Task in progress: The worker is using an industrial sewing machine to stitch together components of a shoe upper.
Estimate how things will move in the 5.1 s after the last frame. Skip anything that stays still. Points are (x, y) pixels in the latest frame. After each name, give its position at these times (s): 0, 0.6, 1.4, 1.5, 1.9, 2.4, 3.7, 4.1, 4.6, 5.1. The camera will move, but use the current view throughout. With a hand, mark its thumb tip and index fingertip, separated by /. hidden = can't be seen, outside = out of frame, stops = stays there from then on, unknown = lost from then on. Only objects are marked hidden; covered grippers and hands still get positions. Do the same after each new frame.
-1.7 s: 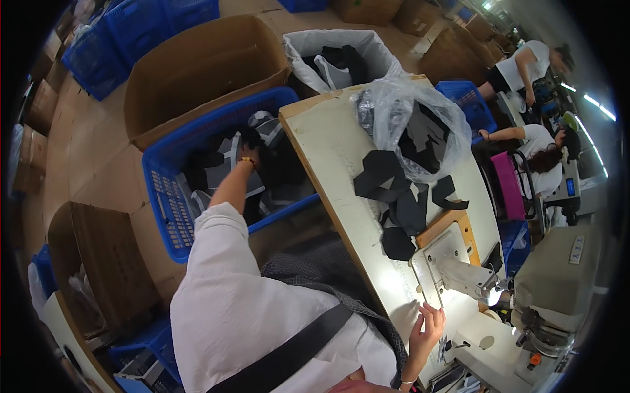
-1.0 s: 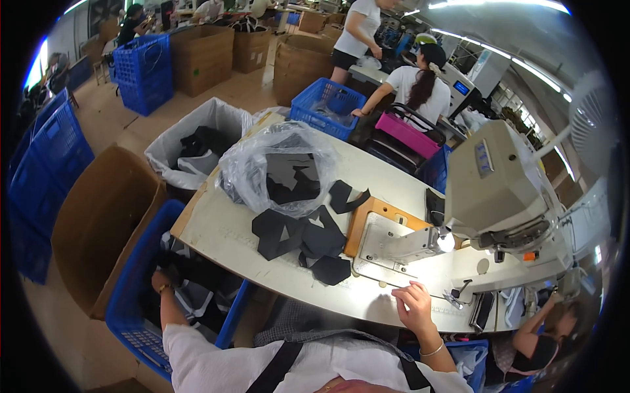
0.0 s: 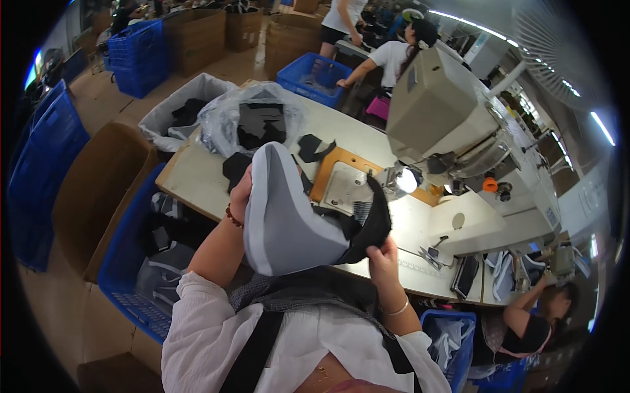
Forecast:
gray and black shoe upper: (305, 224) (441, 262) (390, 254) (393, 252) (407, 247) (391, 240) (383, 232) (382, 232) (388, 234) (393, 242)
black angled fabric piece: (313, 149) (313, 149) (313, 149) (313, 149) (313, 149) (313, 149) (313, 149) (318, 149) (359, 203) (377, 216)
left hand: (253, 180)/(286, 167) (416, 246)/(416, 251) (411, 231)/(408, 228) (417, 221)/(415, 217) (417, 209)/(419, 202) (397, 192)/(385, 208) (322, 117)/(323, 116) (325, 135)/(331, 136) (361, 188)/(358, 184) (372, 188)/(369, 195)
right hand: (363, 251)/(365, 227) (430, 300)/(443, 298) (423, 236)/(407, 228) (427, 232)/(417, 220) (428, 218)/(427, 210) (410, 199)/(406, 189) (403, 197)/(401, 189) (401, 197)/(399, 189) (399, 195)/(399, 187) (399, 204)/(397, 197)

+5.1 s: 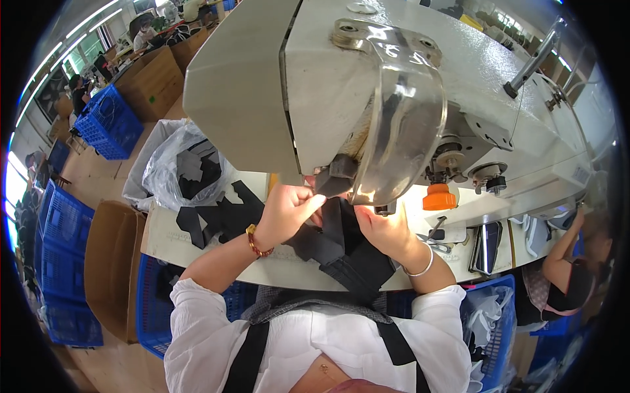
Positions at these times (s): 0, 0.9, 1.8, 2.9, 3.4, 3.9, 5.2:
gray and black shoe upper: (359, 257) (358, 261) (356, 261) (357, 247) (354, 242) (324, 249) (364, 248)
black angled fabric piece: (328, 234) (318, 248) (319, 236) (322, 227) (324, 217) (317, 218) (317, 248)
left hand: (317, 199)/(317, 207) (312, 221)/(324, 212) (312, 212)/(312, 208) (316, 203)/(325, 196) (318, 212)/(312, 199) (310, 246)/(306, 241) (332, 233)/(335, 229)
right hand: (358, 205)/(351, 199) (354, 218)/(354, 211) (358, 220)/(355, 216) (368, 200)/(364, 191) (359, 187)/(363, 182) (340, 267)/(320, 247) (368, 210)/(373, 199)

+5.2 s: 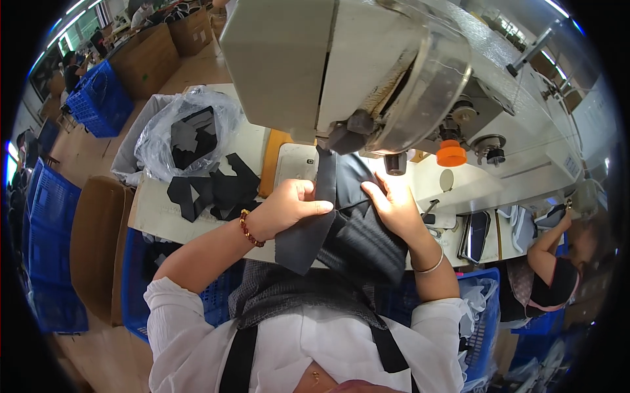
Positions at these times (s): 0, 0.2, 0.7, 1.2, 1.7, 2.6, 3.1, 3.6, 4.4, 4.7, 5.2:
gray and black shoe upper: (359, 224) (363, 225) (368, 226) (362, 233) (353, 246) (344, 235) (364, 217) (357, 206) (371, 180) (376, 186) (355, 171)
black angled fabric piece: (313, 221) (319, 220) (317, 223) (311, 224) (304, 232) (300, 218) (309, 206) (305, 197) (325, 189) (329, 194) (326, 196)
left hand: (328, 206)/(331, 204) (333, 208)/(334, 207) (334, 210)/(334, 212) (325, 213)/(324, 213) (321, 213)/(311, 213) (304, 174)/(312, 162) (333, 164)/(336, 142) (320, 163)/(328, 147) (342, 159)/(331, 132) (333, 160)/(327, 139) (319, 211)/(337, 168)
right hand: (364, 187)/(369, 178) (366, 186)/(371, 178) (363, 190)/(361, 175) (373, 183)/(365, 168) (354, 189)/(356, 185) (374, 157)/(373, 156) (388, 150)/(387, 151) (386, 149)/(386, 151) (410, 153)/(408, 156) (426, 153)/(424, 154) (344, 225)/(343, 178)

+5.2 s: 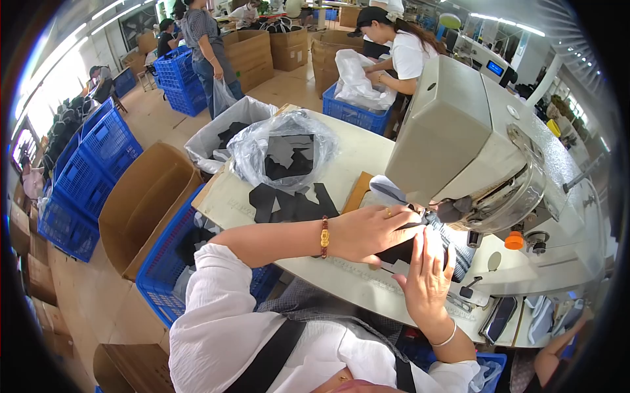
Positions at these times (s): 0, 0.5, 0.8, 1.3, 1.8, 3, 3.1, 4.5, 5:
gray and black shoe upper: (428, 234) (431, 248) (428, 246) (427, 255) (396, 254) (394, 253) (392, 254) (405, 247) (401, 244)
black angled fabric piece: (398, 248) (405, 244) (397, 238) (397, 243) (371, 217) (374, 241) (373, 242) hidden hidden
left hand: (387, 258)/(417, 228) (380, 261)/(419, 240) (386, 249)/(415, 229) (381, 246)/(410, 228) (385, 221)/(385, 214) (368, 236)/(384, 225) (367, 236)/(383, 226) (381, 236)/(397, 230) (384, 221)/(392, 218)
right hand: (400, 277)/(417, 237) (415, 262)/(421, 244) (411, 260)/(411, 242) (418, 259)/(420, 238) (417, 265)/(414, 248) (424, 263)/(426, 252) (422, 264)/(425, 257) (435, 262)/(421, 238) (416, 264)/(414, 252)

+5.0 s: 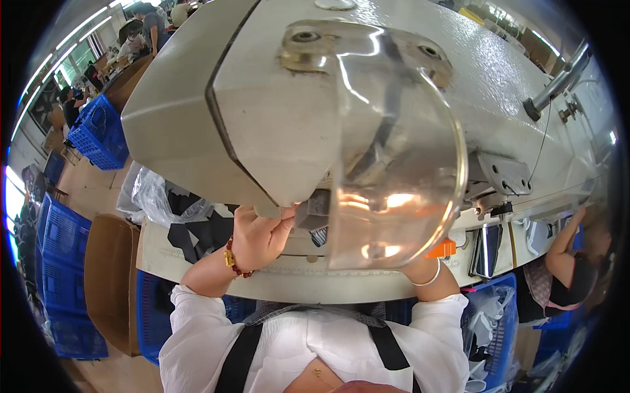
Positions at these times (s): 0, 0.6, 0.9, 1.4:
left hand: (289, 218)/(294, 213) (293, 231)/(299, 231) (300, 226)/(302, 221) (299, 229)/(300, 216)
right hand: (345, 253)/(340, 238) (365, 230)/(336, 216) (349, 244)/(334, 217) (337, 241)/(345, 226)

